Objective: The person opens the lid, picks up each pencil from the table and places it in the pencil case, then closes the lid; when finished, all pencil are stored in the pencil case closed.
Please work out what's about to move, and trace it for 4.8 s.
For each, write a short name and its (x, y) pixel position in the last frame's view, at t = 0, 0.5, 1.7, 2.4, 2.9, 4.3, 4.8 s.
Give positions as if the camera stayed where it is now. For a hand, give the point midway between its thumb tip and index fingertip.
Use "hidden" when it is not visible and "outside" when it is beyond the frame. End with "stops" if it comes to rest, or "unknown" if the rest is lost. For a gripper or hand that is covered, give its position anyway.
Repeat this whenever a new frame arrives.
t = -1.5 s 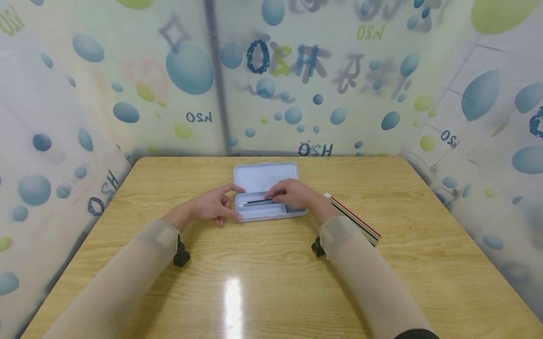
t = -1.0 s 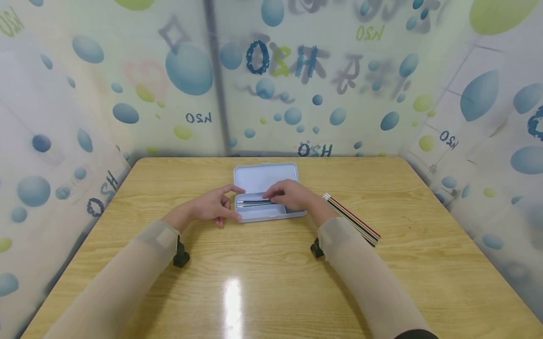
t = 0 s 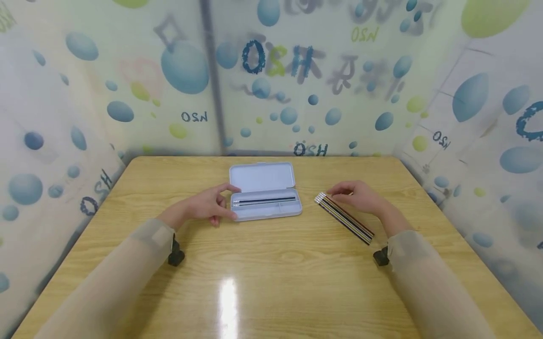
red pencil: (349, 215) (349, 215) (350, 212) (351, 210) (351, 209) (323, 186) (294, 184)
right hand: (326, 195) (337, 204) (337, 203) (338, 203) (337, 202) (316, 187) (286, 187)

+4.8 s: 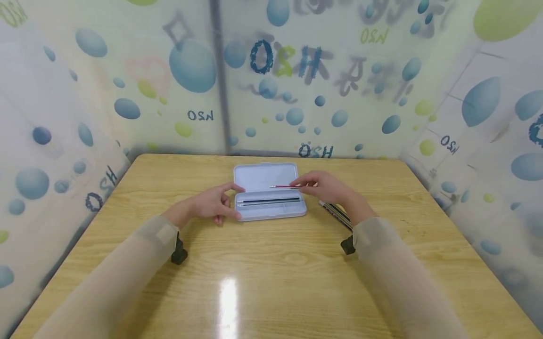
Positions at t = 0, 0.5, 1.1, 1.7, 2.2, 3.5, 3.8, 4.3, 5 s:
red pencil: (300, 186) (278, 193) (267, 199) stops
right hand: (291, 188) (275, 194) (263, 198) (267, 196) (306, 193) (342, 208) stops

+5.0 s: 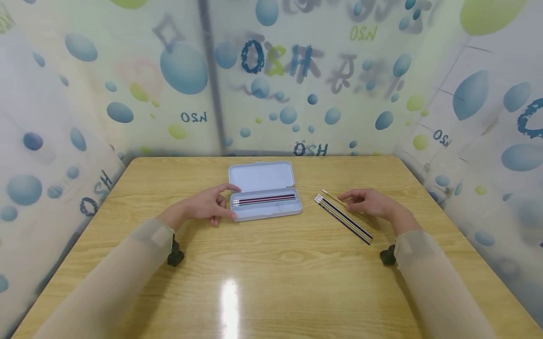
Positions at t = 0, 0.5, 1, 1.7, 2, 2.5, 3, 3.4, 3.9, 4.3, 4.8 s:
yellow pencil: (348, 209) (347, 204) (339, 192) (307, 187) (285, 189) (267, 197) stops
right hand: (338, 204) (340, 201) (332, 192) (301, 189) (280, 190) (261, 197) (256, 198) (257, 197) (292, 192) (326, 196) (337, 204)

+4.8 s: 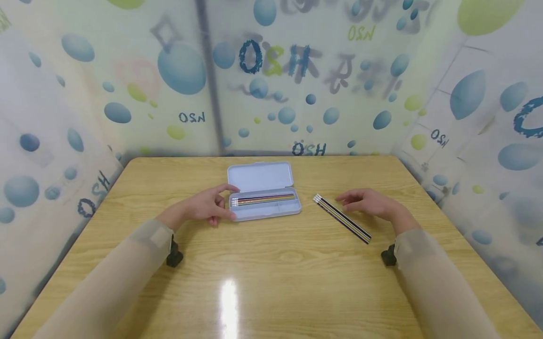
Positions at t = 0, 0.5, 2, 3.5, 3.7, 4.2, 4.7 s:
black pencil with white eraser: (344, 217) (344, 217) (346, 207) (320, 191) (308, 190) (281, 190) (263, 198)
right hand: (335, 204) (334, 207) (336, 204) (315, 191) (304, 190) (281, 192) (264, 197)

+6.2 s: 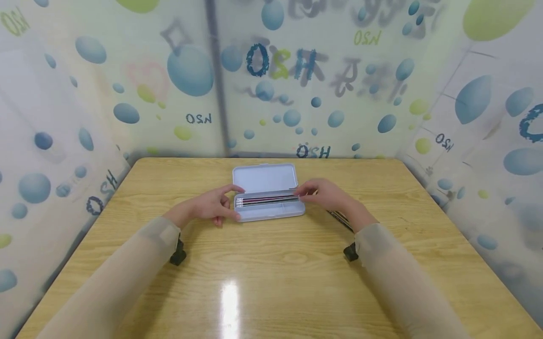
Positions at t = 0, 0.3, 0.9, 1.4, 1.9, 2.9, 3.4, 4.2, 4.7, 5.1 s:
black pencil with white eraser: (341, 217) (341, 217) (341, 217) (341, 217) (349, 217) (350, 212) (351, 207) (324, 194) (303, 191) (284, 191)
right hand: (293, 197) (314, 200) (335, 209) (334, 209) (335, 208) (336, 206) (339, 202) (317, 194) (296, 193) (279, 192)

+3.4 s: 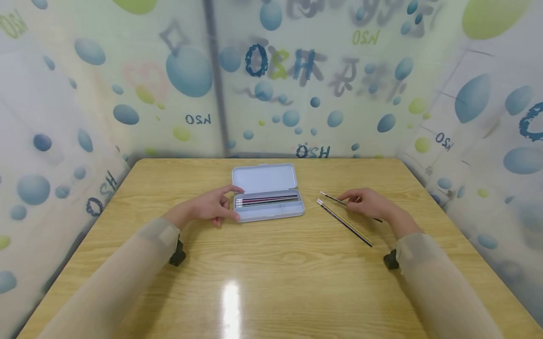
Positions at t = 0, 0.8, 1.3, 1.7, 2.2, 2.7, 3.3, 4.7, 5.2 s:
black pencil with white eraser: (350, 207) (323, 194) (302, 191) (284, 191) (266, 199) (264, 201) (265, 199) stops
right hand: (338, 202) (316, 194) (295, 193) (278, 192) (266, 199) (260, 200) (266, 200) (334, 213) (335, 214)

